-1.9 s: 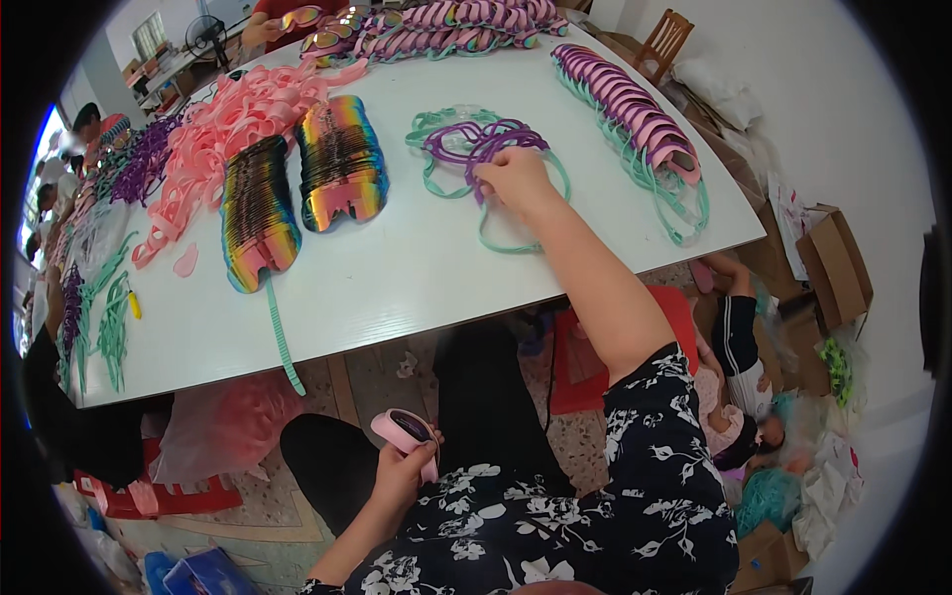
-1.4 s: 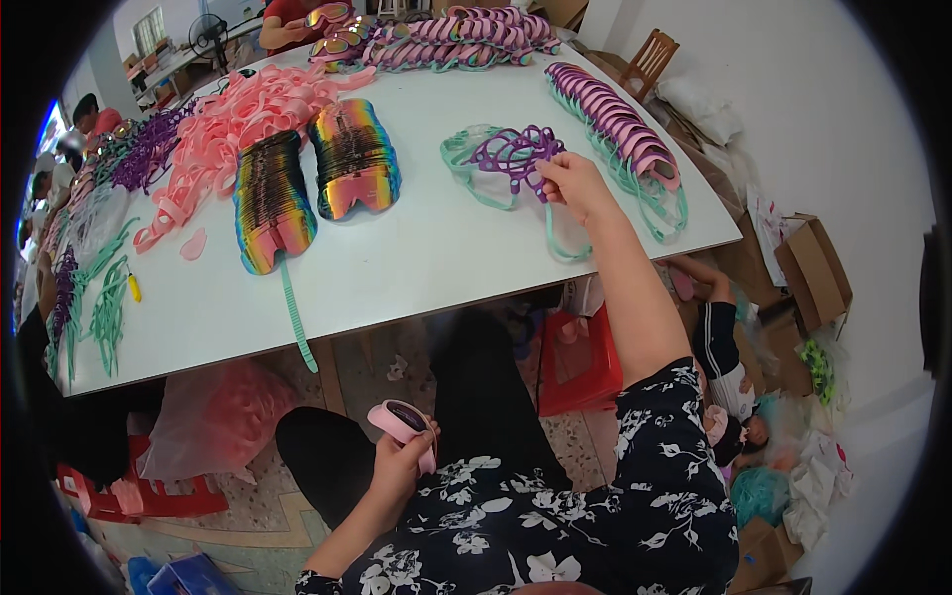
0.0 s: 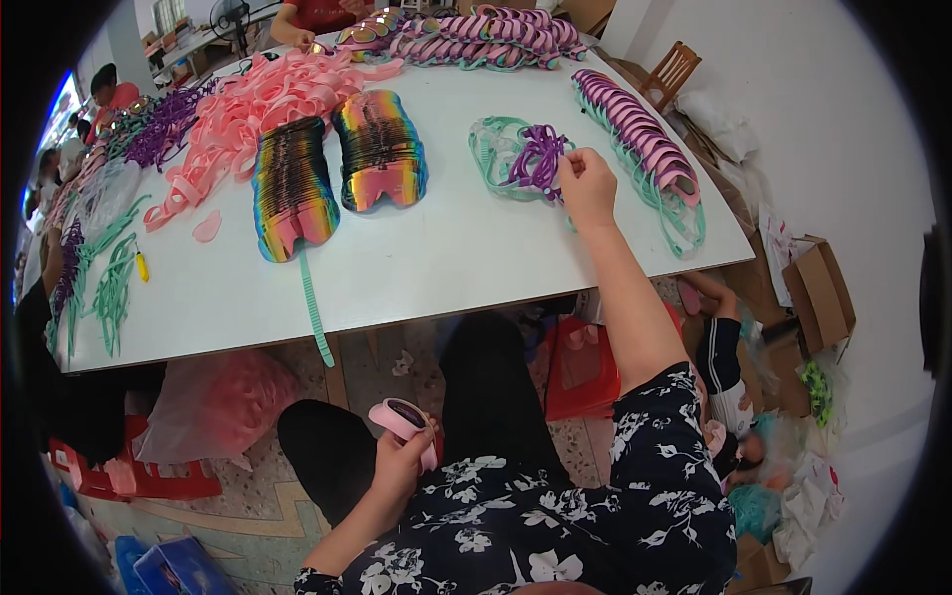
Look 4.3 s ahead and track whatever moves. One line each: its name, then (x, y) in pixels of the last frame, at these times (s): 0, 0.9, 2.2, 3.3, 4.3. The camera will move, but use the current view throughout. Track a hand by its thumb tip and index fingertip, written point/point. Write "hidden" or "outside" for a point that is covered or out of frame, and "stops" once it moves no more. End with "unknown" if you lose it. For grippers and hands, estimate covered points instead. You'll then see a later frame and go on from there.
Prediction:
pink goggle body with mirrored lens: (403, 421) (398, 423) (392, 423) (443, 436) (486, 419)
purple goggle frame with green strap: (547, 161) (537, 137) (529, 93) (450, 430) (488, 421)
tangle of purple frames with green straps: (530, 159) (521, 149) (588, 226) stops
left hand: (430, 429)/(426, 417) (425, 430)/(422, 419) (426, 433)/(420, 415) (475, 445)/(465, 420) (491, 412)/(467, 381)
right hand: (556, 161)/(569, 163) (557, 146)/(557, 150) (559, 102)/(558, 100) (488, 430)/(477, 411) (491, 402)/(484, 392)

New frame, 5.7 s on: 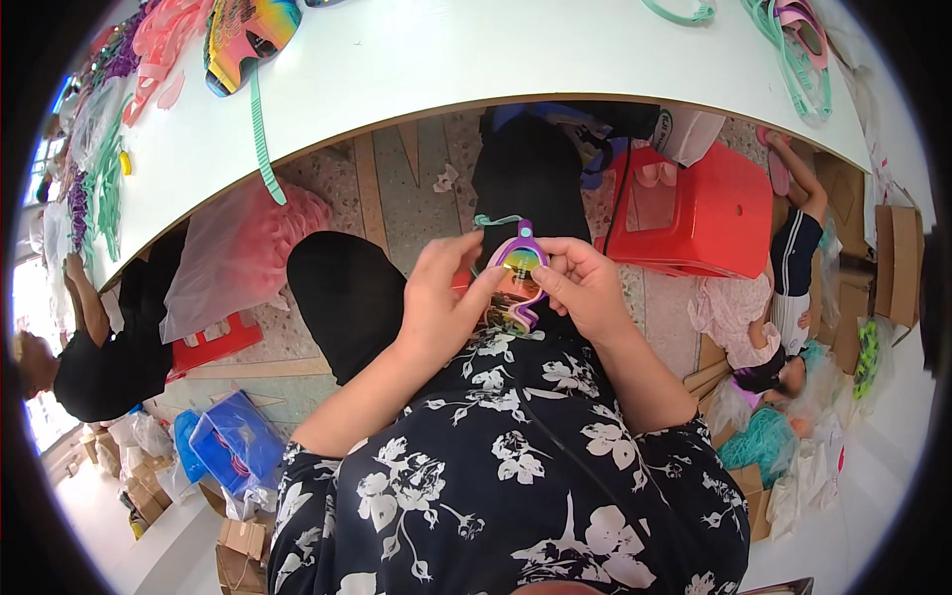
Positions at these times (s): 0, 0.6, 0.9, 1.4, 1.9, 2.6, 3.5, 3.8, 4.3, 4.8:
pink goggle body with mirrored lens: (516, 280) (511, 286) (517, 286) (521, 274) (522, 277) (520, 284) (537, 290) (538, 291) (552, 298) (549, 301)
purple goggle frame with green strap: (518, 280) (513, 283) (518, 284) (521, 273) (523, 274) (520, 287) (537, 290) (538, 288) (552, 292) (550, 296)
left hand: (499, 276)/(486, 242) (490, 275)/(487, 266) (502, 268)/(502, 265) (506, 263)/(502, 256) (504, 297)/(487, 291) (511, 281)/(495, 265) (506, 273)/(513, 246) (516, 262)/(517, 249) (550, 276)/(540, 271) (549, 277)/(537, 275)
right hand: (536, 274)/(532, 248) (530, 279)/(522, 252) (536, 269)/(529, 247) (539, 244)/(539, 248) (527, 298)/(549, 272) (540, 281)/(510, 249) (557, 270)/(554, 253) (551, 261)/(553, 255) (563, 286)/(547, 268) (559, 289)/(541, 269)

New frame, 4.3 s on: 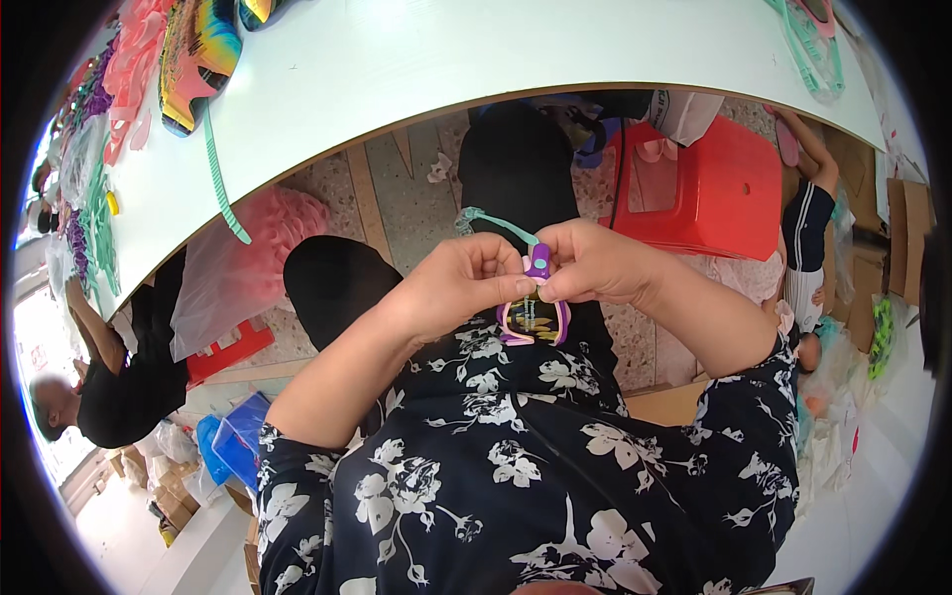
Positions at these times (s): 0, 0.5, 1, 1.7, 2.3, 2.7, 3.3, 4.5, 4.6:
pink goggle body with mirrored lens: (534, 308) (531, 312) (533, 286) (500, 297) (476, 295) (475, 318) (480, 331) (504, 310) (505, 310)
purple goggle frame with green strap: (534, 302) (532, 306) (533, 283) (501, 297) (476, 298) (475, 318) (481, 334) (501, 308) (502, 308)
left hand: (530, 286)/(520, 280) (529, 288)/(517, 285) (516, 278)/(501, 274) (497, 316)/(467, 299) (470, 300)/(448, 265) (467, 329)/(446, 285) (464, 373)/(450, 356) (482, 297)/(476, 285) (482, 295)/(477, 284)
right hand: (546, 295)/(529, 275) (542, 299)/(523, 277) (527, 314)/(545, 252) (501, 299)/(490, 242) (498, 326)/(498, 302) (496, 339)/(496, 297) (501, 348)/(493, 309) (493, 331)/(492, 287) (493, 330)/(492, 286)

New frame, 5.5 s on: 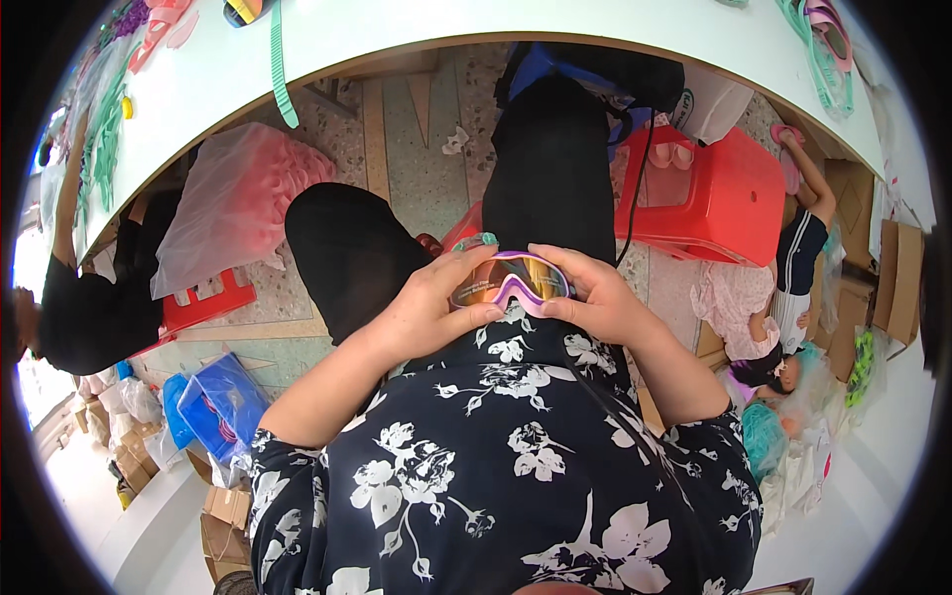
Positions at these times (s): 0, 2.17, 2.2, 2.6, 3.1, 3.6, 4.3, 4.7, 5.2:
pink goggle body with mirrored lens: (512, 280) (561, 290) (568, 291) (654, 197) (861, 69) (825, 49) (817, 21) (814, 12) (814, 13)
purple goggle frame with green strap: (512, 280) (560, 295) (564, 296) (646, 198) hidden (823, 41) (815, 14) (811, 4) (810, 7)
left hand: (497, 317)/(491, 249) (525, 281)/(572, 248) (530, 278)/(580, 247) (525, 232)/(538, 153) (470, 228)/(469, 183) (493, 230)/(491, 193) (494, 235)/(489, 202) (485, 238)/(480, 206) (492, 240)/(480, 207)
right hand: (542, 311)/(534, 250) (536, 213)/(519, 177) (546, 208)/(530, 172) (720, 166)/(721, 133) unknown

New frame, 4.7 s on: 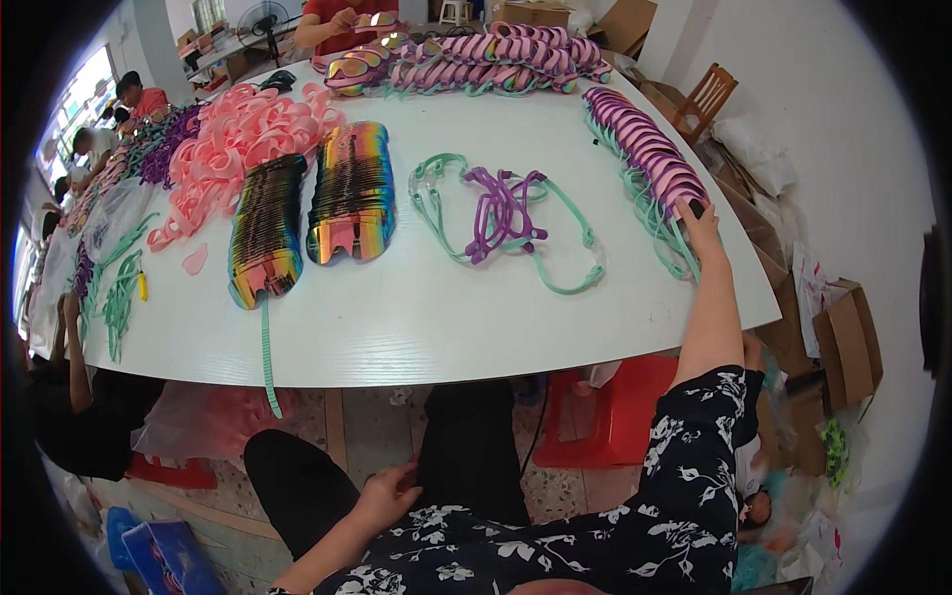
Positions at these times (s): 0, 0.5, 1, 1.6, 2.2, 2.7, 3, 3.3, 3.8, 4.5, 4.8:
pink goggle body with mirrored lens: (687, 202) (692, 195) (681, 186) (686, 225) (686, 225) (686, 225) hidden hidden hidden hidden hidden
purple goggle frame with green strap: (684, 195) (688, 191) (675, 182) (679, 221) (679, 221) (679, 221) hidden hidden hidden hidden hidden
translucent plastic bag of pink gaskets: (208, 419) (208, 419) (208, 419) (208, 419) (208, 419) (208, 419) (208, 419) (208, 419) (209, 405) (254, 463) (251, 475)
left hand: (416, 491)/(412, 467) (420, 493)/(411, 468) (407, 503)/(402, 484) (353, 547)/(336, 523) (283, 534)/(277, 530) (309, 489)/(300, 486) (313, 474)/(306, 478) (230, 444)/(219, 437) (194, 443)/(193, 440) (318, 530)/(320, 520) (313, 516)/(310, 502)
right hand: (675, 201)/(712, 204) (684, 194)/(708, 197) (691, 173)/(705, 179) (399, 267)/(398, 256) (371, 305)/(366, 299) (386, 304)/(381, 299) (393, 299)/(391, 294) (397, 294)/(397, 288) (400, 292)/(399, 284) (395, 293)/(394, 285) (389, 298)/(388, 293)

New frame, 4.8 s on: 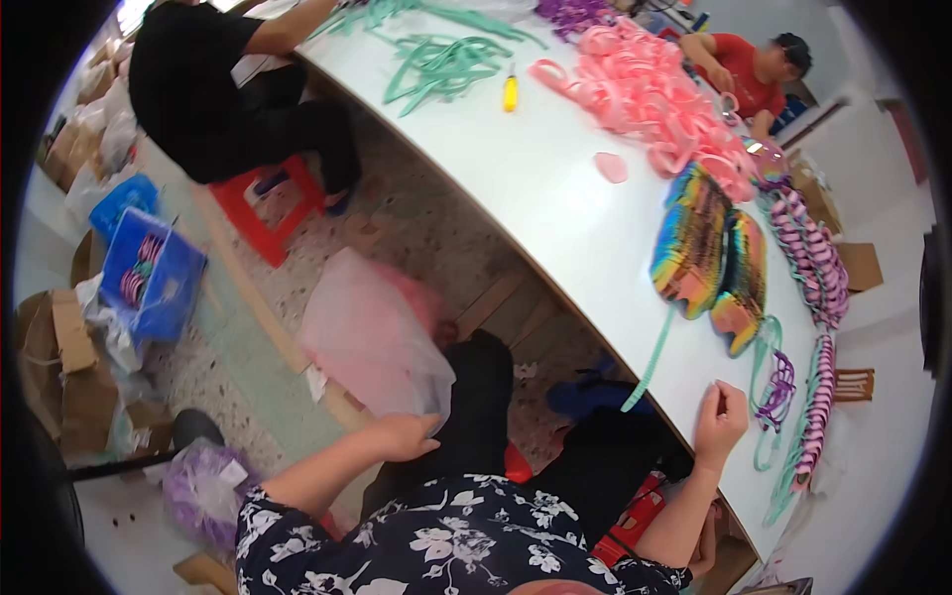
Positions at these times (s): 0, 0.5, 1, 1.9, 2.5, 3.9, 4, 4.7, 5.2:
translucent plastic bag of pink gaskets: (378, 330) (380, 343) (382, 343) (373, 358) (383, 366) (397, 362) (398, 364) (399, 368) (416, 356)
left hand: (435, 437)/(435, 417) (415, 410)/(405, 412) (376, 291)/(375, 291) (331, 334)/(328, 338) (371, 353)/(364, 354) (374, 339)/(372, 340) (376, 332)/(372, 332) (382, 363)/(377, 359) (393, 372)/(392, 357)
right hand: (717, 386)/(719, 383) (727, 384)/(729, 377) (643, 321)/(633, 307) (629, 348)/(633, 303) (626, 356)/(632, 304) (628, 321)/(646, 327) (625, 321)/(650, 329) (612, 314)/(646, 324) (599, 310)/(636, 322)

